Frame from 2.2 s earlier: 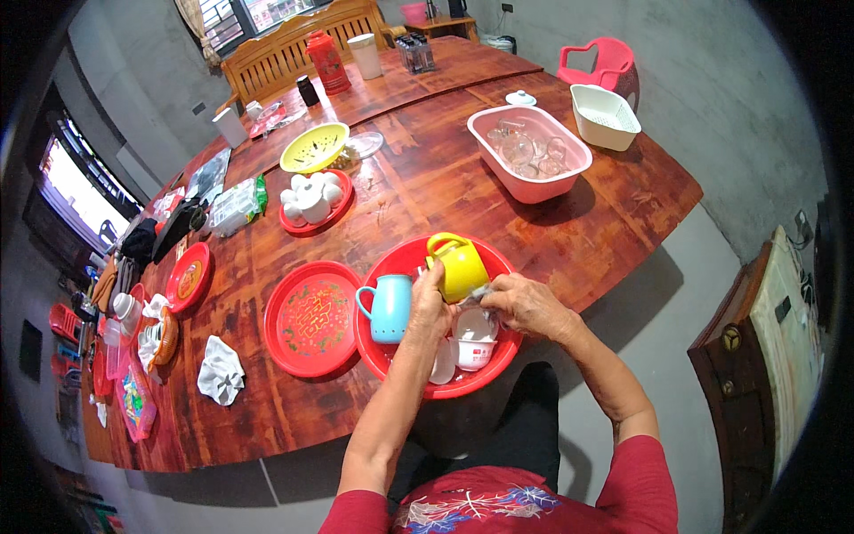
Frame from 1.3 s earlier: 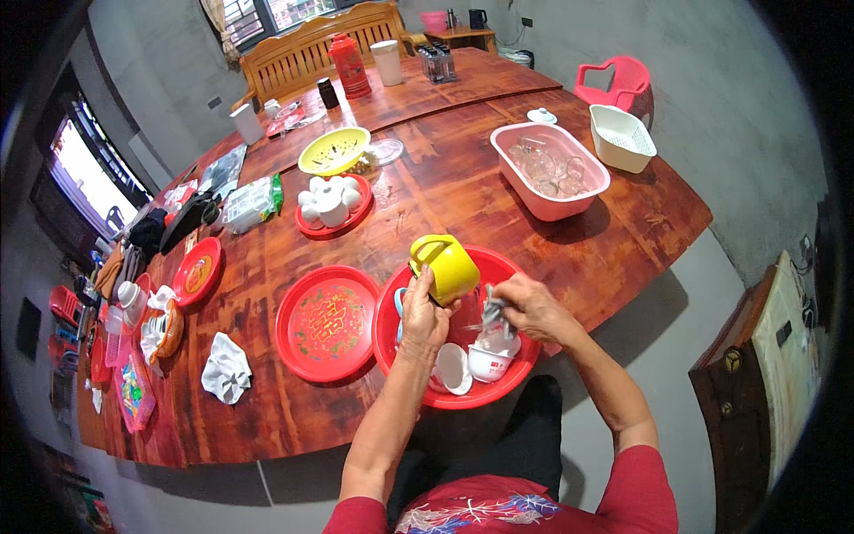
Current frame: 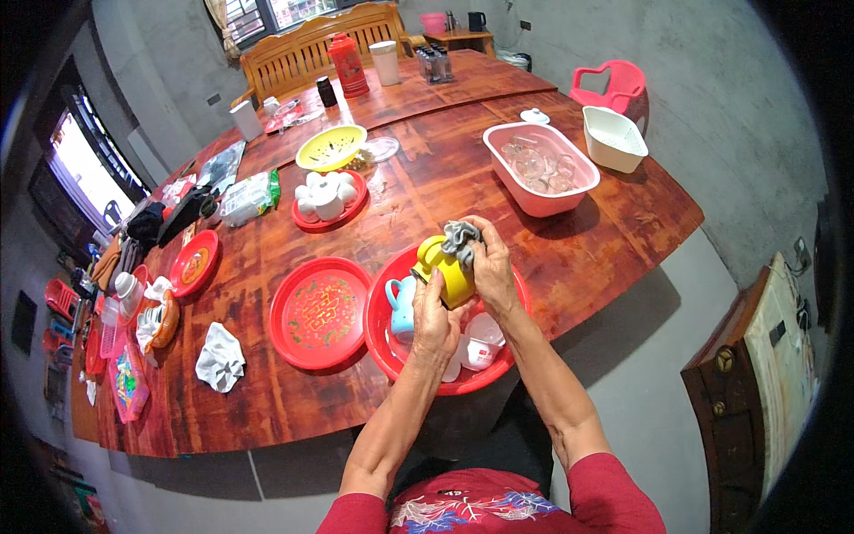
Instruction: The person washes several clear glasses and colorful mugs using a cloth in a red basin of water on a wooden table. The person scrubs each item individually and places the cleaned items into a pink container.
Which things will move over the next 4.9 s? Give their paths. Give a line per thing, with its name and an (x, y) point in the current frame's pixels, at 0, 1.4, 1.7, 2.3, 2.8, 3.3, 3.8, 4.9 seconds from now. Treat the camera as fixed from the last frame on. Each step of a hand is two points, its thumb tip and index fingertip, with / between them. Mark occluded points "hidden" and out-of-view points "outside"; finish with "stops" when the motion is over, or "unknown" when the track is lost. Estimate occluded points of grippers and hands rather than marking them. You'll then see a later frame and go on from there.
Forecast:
yellow mug: (447, 272) (440, 303) (469, 306) (463, 312) (456, 302) (431, 303) (446, 290) (422, 255)
gray washing cloth: (460, 240) (431, 287) (468, 266) (453, 272) (458, 257) (433, 298) (472, 261) (477, 307)
left hand: (432, 271)/(444, 258) (461, 320)/(456, 307) (469, 339)/(468, 318) (470, 321)/(470, 309) (433, 315)/(437, 289) (400, 278)/(425, 269) (398, 282)/(427, 269) (452, 272)/(429, 285)
right hand: (467, 241)/(464, 222) (449, 298)/(434, 292) (465, 258)/(445, 255) (448, 275)/(439, 261) (464, 245)/(442, 243) (444, 295)/(436, 268) (472, 254)/(454, 249) (486, 290)/(471, 276)

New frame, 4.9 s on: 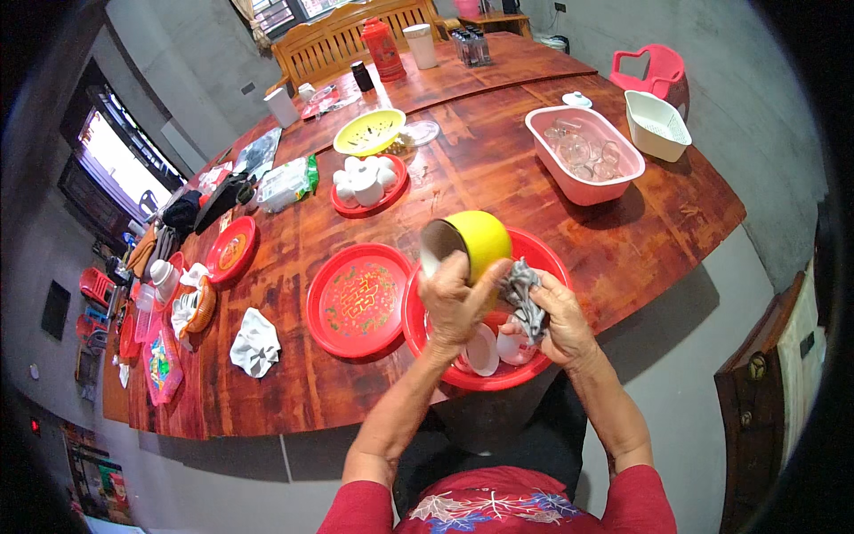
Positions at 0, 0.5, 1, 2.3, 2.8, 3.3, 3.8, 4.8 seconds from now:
yellow mug: (468, 244) (356, 258) (362, 256) (367, 266) stops
gray washing cloth: (523, 299) (528, 284) hidden hidden (512, 280) (516, 278) (521, 278) (492, 278)
clear drinking glass: hidden (494, 281) (494, 281) (506, 272) (493, 277) (488, 258) (492, 281) (496, 258)
left hand: (499, 262)/(475, 275) (389, 262)/(370, 268) (382, 260)/(365, 254) (513, 282)/(488, 259) (505, 266)/(481, 263) (505, 259)/(472, 237) (477, 245)/(471, 236) (471, 247)/(497, 254)
right hand: (533, 282)/(519, 267) (531, 291)/(526, 271) (521, 293)/(521, 283) (517, 300)/(519, 287) (526, 280)/(528, 270) (525, 278)/(526, 269) (534, 286)/(526, 266) (492, 307)/(485, 283)

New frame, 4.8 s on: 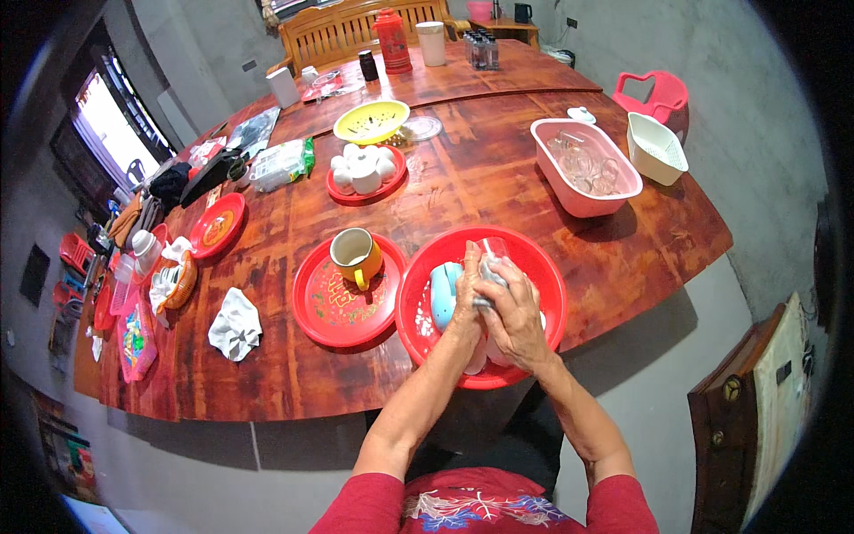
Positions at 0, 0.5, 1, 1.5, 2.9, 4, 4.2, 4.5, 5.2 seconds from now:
gray washing cloth: (490, 278) (504, 271) (515, 288) (503, 250) (495, 286) (509, 294) (519, 296) (519, 291) (526, 281)
clear drinking glass: (491, 259) (484, 275) (472, 268) (493, 289) (463, 284) (481, 270) (474, 267) (490, 255) (486, 249)
left hand: (467, 246)/(491, 255) (479, 248)/(493, 262) (448, 242)/(474, 254) (495, 267)/(500, 266) (474, 285)/(460, 262) (459, 241)/(500, 252) (454, 235)/(488, 254) (502, 242)/(487, 241) (497, 276)/(516, 251)
right hand: (487, 306)/(482, 282) (496, 274)/(500, 264) (523, 299)/(518, 270) (511, 244)/(505, 233) (505, 277)/(502, 270) (518, 310)/(516, 291) (532, 305)/(527, 285) (524, 296)/(517, 275) (534, 286)/(529, 268)

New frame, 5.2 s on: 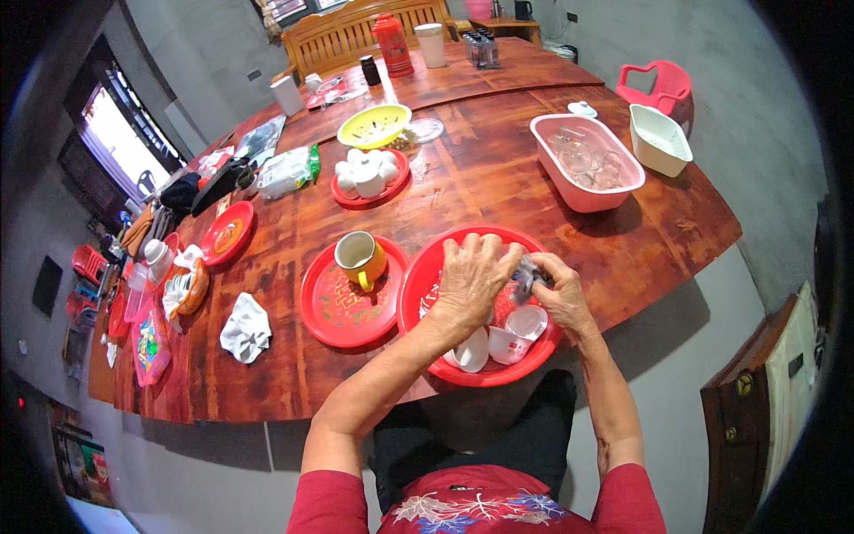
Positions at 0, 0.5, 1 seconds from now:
gray washing cloth: (527, 278) (514, 283) (510, 289)
clear drinking glass: (484, 247) (479, 243) (394, 234)
left hand: (496, 273)/(515, 248) (504, 263)/(475, 227) (418, 235)/(379, 224)
right hand: (535, 283)/(530, 265) (523, 290)/(518, 271) (520, 294)/(514, 276)

